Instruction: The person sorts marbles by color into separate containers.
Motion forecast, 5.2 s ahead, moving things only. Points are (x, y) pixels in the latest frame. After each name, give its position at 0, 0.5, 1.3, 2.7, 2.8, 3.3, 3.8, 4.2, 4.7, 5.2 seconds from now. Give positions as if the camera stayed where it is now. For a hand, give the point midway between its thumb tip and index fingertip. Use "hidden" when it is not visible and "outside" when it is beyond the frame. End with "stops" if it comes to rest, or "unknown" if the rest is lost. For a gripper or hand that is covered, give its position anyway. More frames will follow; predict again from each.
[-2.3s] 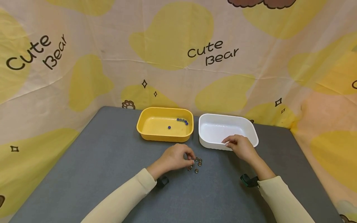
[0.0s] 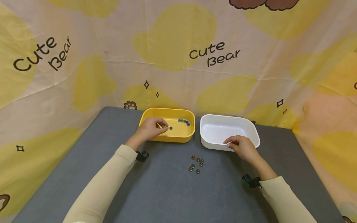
left hand: (165, 129) (165, 126) (165, 127) (166, 125) (166, 126) (169, 133) (167, 136) stops
right hand: (224, 145) (224, 145) (224, 146) (224, 145) (224, 145) (224, 145) (221, 144) (209, 155) (201, 165) (199, 165)

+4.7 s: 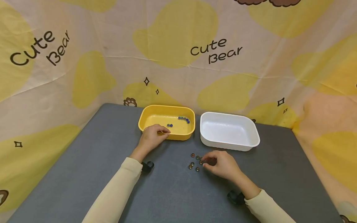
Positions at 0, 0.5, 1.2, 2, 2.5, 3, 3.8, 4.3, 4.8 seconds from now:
amber glass marble: (201, 162) (201, 163) (200, 162) (204, 158) (213, 142) (219, 131) (222, 125) (221, 125) (219, 127)
right hand: (201, 163) (199, 164) (199, 164) (203, 159) (211, 144) (217, 133) (220, 126) stops

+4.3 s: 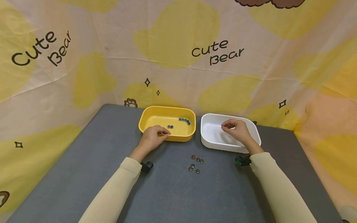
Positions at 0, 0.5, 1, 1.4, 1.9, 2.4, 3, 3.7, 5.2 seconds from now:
amber glass marble: (222, 127) (220, 128) (218, 130) (219, 131) (219, 131) (215, 127) stops
right hand: (220, 127) (219, 128) (216, 131) (216, 132) (217, 131) (215, 128) (215, 130) (210, 144) (201, 162)

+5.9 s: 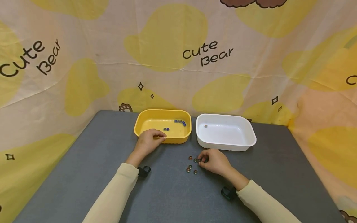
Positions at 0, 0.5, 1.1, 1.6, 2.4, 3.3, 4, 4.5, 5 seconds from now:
amber glass marble: (199, 161) (199, 161) (201, 160) (203, 154) (206, 138) (211, 129) (213, 128) (214, 131) (214, 132)
right hand: (197, 163) (197, 162) (199, 160) (201, 155) (204, 139) (209, 129) (212, 129) (213, 131) (214, 133)

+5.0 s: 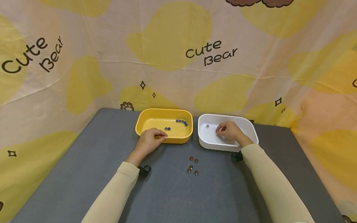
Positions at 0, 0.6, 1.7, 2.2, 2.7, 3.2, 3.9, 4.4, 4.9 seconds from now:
amber glass marble: (216, 133) (217, 132) (206, 129) stops
right hand: (215, 133) (215, 133) (213, 133) (208, 142) (198, 156) (195, 161) (194, 162) (195, 161) (196, 159)

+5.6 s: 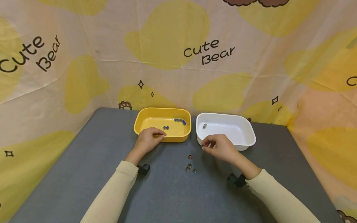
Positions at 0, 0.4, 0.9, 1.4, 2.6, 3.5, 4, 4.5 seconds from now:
amber glass marble: (203, 147) (207, 136) (213, 129) (216, 128) (218, 130) (216, 130) (209, 132) (209, 132)
right hand: (201, 148) (206, 137) (212, 130) (215, 129) (217, 130) (215, 128) stops

